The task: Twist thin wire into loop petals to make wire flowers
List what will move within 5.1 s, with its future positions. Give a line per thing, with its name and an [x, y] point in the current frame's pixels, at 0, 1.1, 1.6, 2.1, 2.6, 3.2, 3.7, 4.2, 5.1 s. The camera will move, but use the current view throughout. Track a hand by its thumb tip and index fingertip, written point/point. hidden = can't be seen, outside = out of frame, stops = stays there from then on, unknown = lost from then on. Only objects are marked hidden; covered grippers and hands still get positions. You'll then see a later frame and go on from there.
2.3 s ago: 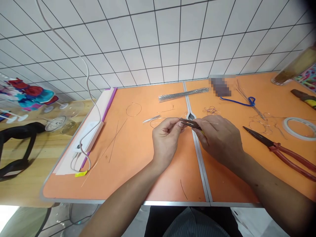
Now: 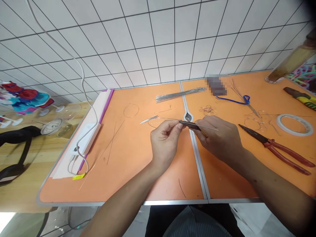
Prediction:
left hand: [184, 123]/[184, 125] [182, 122]/[181, 121] [181, 122]/[180, 121] [183, 121]/[181, 122] [187, 121]/[182, 124] [180, 119]/[180, 123] [181, 119]/[179, 122] stops
right hand: [192, 124]/[201, 132] [190, 126]/[196, 131] [190, 125]/[196, 129] [191, 125]/[192, 127] [190, 126]/[188, 127] [191, 126]/[190, 127] [191, 126]/[192, 127] [190, 127]/[192, 129] [191, 126]/[191, 126]

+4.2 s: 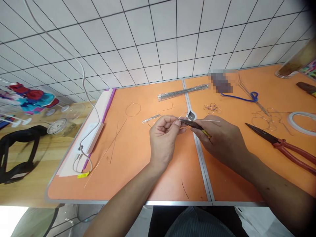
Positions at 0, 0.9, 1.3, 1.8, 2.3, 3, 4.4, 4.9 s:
right hand: [193, 127]/[195, 128] [194, 126]/[194, 125] [193, 126]/[194, 126] [193, 125]/[195, 124] [194, 124]/[197, 125] [194, 123]/[196, 122] [197, 123]/[198, 122] [196, 123]/[196, 125]

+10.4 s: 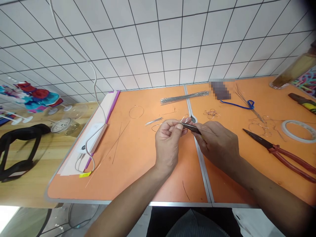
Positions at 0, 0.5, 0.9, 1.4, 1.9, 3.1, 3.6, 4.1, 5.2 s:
yellow-handled pliers: [198, 132] [199, 133] [207, 128] [215, 120] [218, 133] [219, 146] stops
thin silver wire with loops: [182, 123] [184, 125] [178, 121] [186, 128] [170, 122] [174, 122] [173, 122] [172, 121] [175, 122]
small dark wire flower: [211, 114] [211, 114] [211, 114] [211, 114] [211, 114] [217, 114] [195, 127] [196, 123] [222, 112]
left hand: [183, 121]/[181, 125] [184, 122]/[182, 128] [180, 120]/[177, 125] [190, 126]/[185, 130] [175, 128]/[171, 119] [178, 126]/[176, 122] [176, 126]/[175, 122] [176, 125]/[174, 121] [178, 127]/[176, 123]
right hand: [193, 129]/[196, 129] [196, 129]/[198, 132] [197, 126]/[194, 120] [201, 121]/[200, 121] [212, 133]/[212, 133] [217, 115]/[219, 114] [201, 129]/[200, 129] [200, 128]/[205, 127] [266, 132]/[267, 136]

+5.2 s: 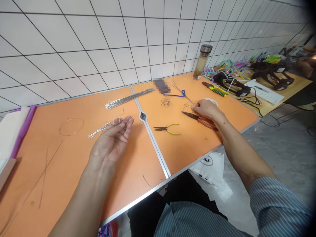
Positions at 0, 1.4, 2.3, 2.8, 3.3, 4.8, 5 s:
thin silver wire with loops: [118, 120] [116, 120] [117, 118] [122, 119] [126, 122] [138, 126] [139, 125]
large-looped wire flower: [189, 106] [148, 111] [168, 108] hidden hidden [161, 111] [161, 111]
left hand: [125, 124]/[119, 121] [124, 122]/[118, 120] [126, 122]/[119, 118] [129, 120]/[123, 118] [133, 119]/[127, 119] [143, 127]/[140, 125] [142, 125]/[140, 124]
right hand: [195, 109]/[197, 111] [155, 107]/[155, 104] [171, 104]/[170, 101] [134, 119]/[134, 112] [132, 126]/[129, 130] [134, 116]/[133, 119] [137, 113]/[134, 115]

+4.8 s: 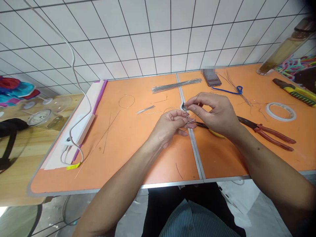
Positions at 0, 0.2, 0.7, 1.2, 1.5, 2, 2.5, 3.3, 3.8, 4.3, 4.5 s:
thin silver wire with loops: [187, 117] [188, 116] [192, 113] [197, 112] [195, 115] [194, 114] [194, 112] [190, 117] stops
left hand: [191, 119]/[188, 117] [191, 117]/[188, 116] [181, 113]/[184, 113] [184, 112]/[180, 105] [195, 119]/[194, 110] [191, 115]/[192, 114] [194, 115]/[192, 116] [193, 111]/[188, 119] [185, 98]/[191, 116] [189, 101]/[191, 116] [190, 103]/[191, 116]
right hand: [188, 106]/[184, 108] [191, 103]/[187, 104] [193, 106]/[190, 107] [197, 103]/[197, 103] [202, 104]/[201, 102] [204, 104]/[203, 102] [200, 102]/[201, 99] [191, 108]/[192, 105] [191, 107]/[193, 105] stops

